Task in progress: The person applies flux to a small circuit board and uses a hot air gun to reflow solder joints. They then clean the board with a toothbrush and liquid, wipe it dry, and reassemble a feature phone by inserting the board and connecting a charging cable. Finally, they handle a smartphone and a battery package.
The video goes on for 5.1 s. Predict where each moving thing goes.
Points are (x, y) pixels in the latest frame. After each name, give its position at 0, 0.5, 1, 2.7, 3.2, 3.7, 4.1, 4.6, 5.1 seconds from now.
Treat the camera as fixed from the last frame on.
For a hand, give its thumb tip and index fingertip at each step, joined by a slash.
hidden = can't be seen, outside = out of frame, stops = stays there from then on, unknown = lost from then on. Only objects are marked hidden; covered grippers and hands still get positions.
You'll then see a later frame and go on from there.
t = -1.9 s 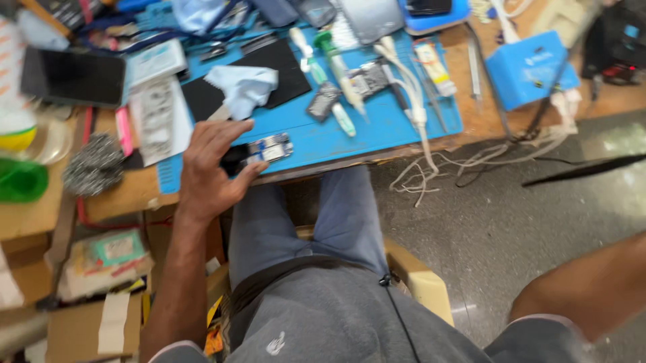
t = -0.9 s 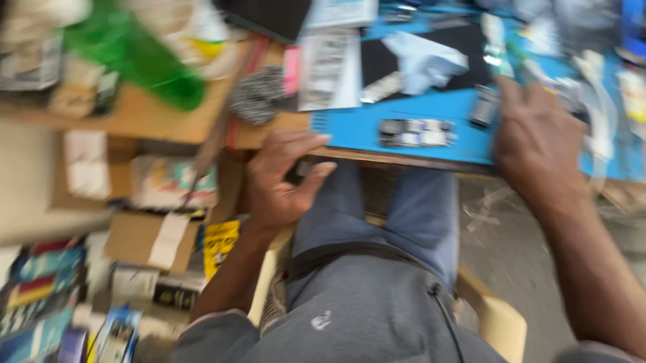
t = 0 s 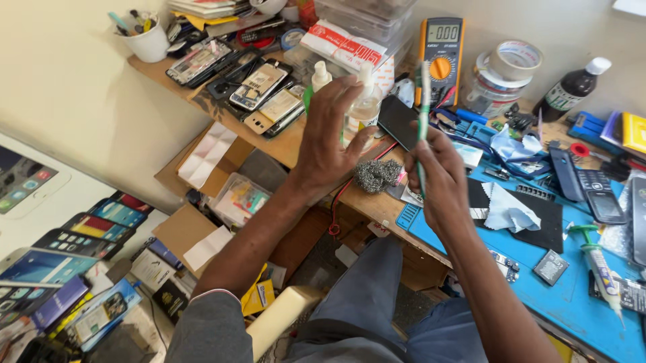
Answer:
blue phone circuit board with screen: (503, 265) (503, 265) (503, 265) (503, 265) (503, 265) (489, 265) stops
green and white toothbrush: (423, 126) (368, 113) (336, 113) (331, 125) (524, 309) (512, 294) (518, 318) (519, 310) (539, 319)
left hand: (368, 116)/(342, 69) (353, 89)/(325, 48) (355, 93)/(322, 53) (356, 91)/(323, 52) (453, 265)/(467, 238) (479, 270)/(493, 252) stops
right hand: (423, 148)/(416, 132) (366, 138)/(369, 106) (332, 137)/(339, 103) (322, 131)/(326, 102) (510, 333)/(541, 308) (529, 339)/(524, 300) (534, 348)/(524, 303) (533, 350)/(523, 305) (540, 345)/(541, 301)

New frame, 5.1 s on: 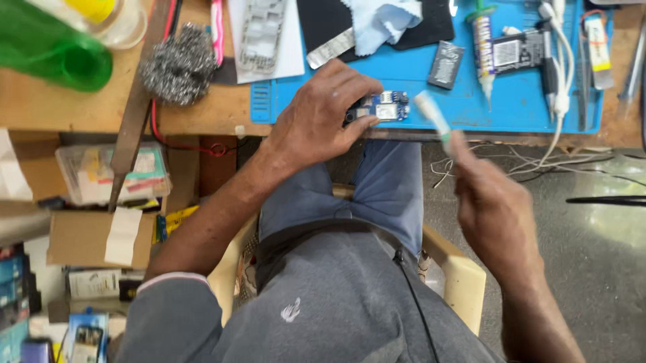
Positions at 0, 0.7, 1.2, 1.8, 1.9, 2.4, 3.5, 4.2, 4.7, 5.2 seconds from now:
green and white toothbrush: (445, 137) (404, 119) (400, 125) (409, 143) (403, 131) (424, 135) (428, 140) (510, 53) (499, 49) (499, 49)
left hand: (375, 121)/(377, 87) (373, 120)/(373, 92) (376, 121)/(375, 92) (377, 121)/(377, 92) (376, 120)/(375, 92) (377, 121)/(377, 91) (374, 119)/(374, 91) (370, 111)/(373, 81) (377, 111)/(378, 67) (371, 110)/(374, 69)
right hand: (451, 166)/(442, 122) (409, 177)/(414, 132) (409, 182)/(412, 132) (428, 178)/(416, 130) (430, 182)/(419, 137) (466, 165)/(443, 132) (469, 156)/(438, 127) (511, 87)/(511, 38) outside outside

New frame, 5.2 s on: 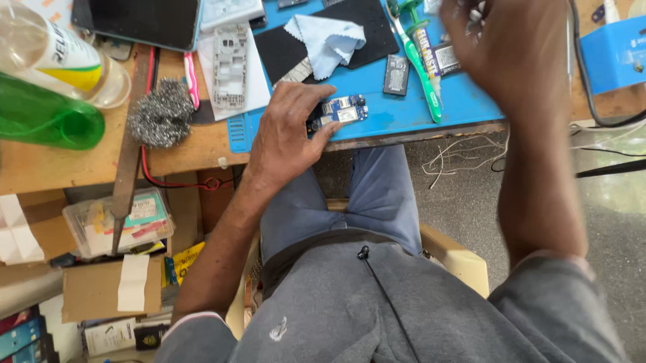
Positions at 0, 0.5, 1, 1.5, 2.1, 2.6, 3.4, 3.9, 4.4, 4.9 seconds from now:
blue phone circuit board with screen: (338, 111) (347, 115) (325, 105) (324, 111) (323, 109) (324, 111) (319, 95) (333, 79) (387, 100) (559, 27)
light blue cleaning cloth: (325, 41) (325, 41) (325, 41) (350, 70) (350, 82) (351, 109) (340, 56) (339, 48) stops
left hand: (337, 125)/(331, 89) (339, 130)/(342, 98) (319, 100)/(321, 84) (324, 125)/(318, 94) (325, 124)/(317, 94) (320, 121)/(316, 94) (309, 105)/(306, 92) (304, 103)/(276, 54) (321, 109)/(309, 60) outside
right hand: (455, 10)/(456, 0) (369, 117)/(367, 87) (363, 46)/(361, 17) (376, 91)/(350, 80) (371, 79)/(373, 62) (351, 107)/(347, 81) (373, 48)/(360, 3) (351, 106)/(348, 80) (380, 142)/(394, 95) (499, 58)/(559, 27)

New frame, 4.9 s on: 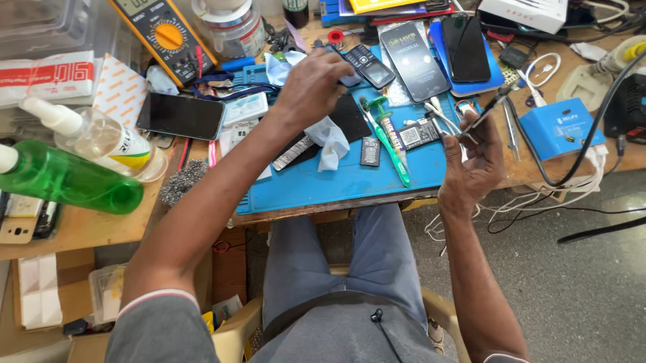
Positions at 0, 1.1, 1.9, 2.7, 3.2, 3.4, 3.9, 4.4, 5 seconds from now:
blue phone circuit board with screen: (485, 113) (509, 138) (476, 136) (285, 148) (286, 152) (289, 154) (303, 151) (304, 154) (308, 157)
grey phone housing frame: (238, 136) (238, 136) (245, 142) (269, 157) (272, 155) (279, 155) (295, 150) (297, 153) (303, 154)
right hand: (447, 136)/(486, 113) (477, 144)/(513, 133) (462, 141)/(471, 139) (296, 185)/(298, 144) (294, 188)/(295, 144) (304, 180)/(306, 133) (313, 168)/(312, 147) (312, 169)/(311, 154) (314, 166)/(316, 158)

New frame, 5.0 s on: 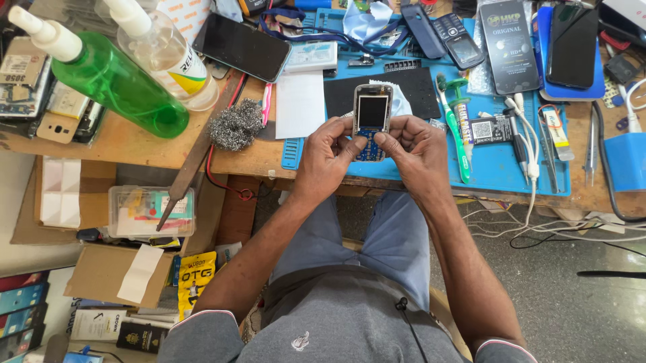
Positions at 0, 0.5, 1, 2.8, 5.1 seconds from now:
blue phone circuit board with screen: (371, 125) (376, 136) (375, 146) (349, 113) (344, 98)
grey phone housing frame: (371, 121) (376, 132) (375, 142) (347, 108) (340, 94)
left hand: (365, 141)/(366, 123) (368, 148)/(369, 124) (373, 132)/(373, 116) (353, 128)/(347, 106) (339, 118)/(330, 83)
right hand: (375, 137)/(378, 129) (387, 124)/(393, 99) (384, 137)/(388, 119) unknown

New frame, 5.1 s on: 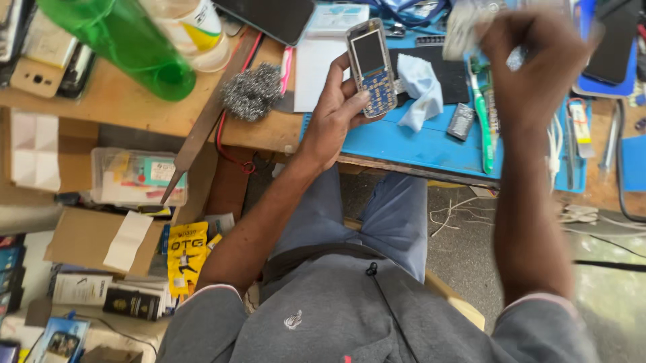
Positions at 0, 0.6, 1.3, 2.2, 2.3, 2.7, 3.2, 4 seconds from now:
blue phone circuit board with screen: (372, 72) (383, 78) (390, 82) stops
grey phone housing frame: (371, 68) (382, 75) (389, 80) stops
white keypad membrane: (462, 30) (413, 112) (392, 113) stops
left hand: (366, 94)/(358, 53) (389, 117)/(372, 58) (373, 132)/(379, 60) (378, 129)/(382, 62) stops
right hand: (486, 22)/(491, 26) (425, 105)/(429, 91) (405, 109)/(410, 102) stops

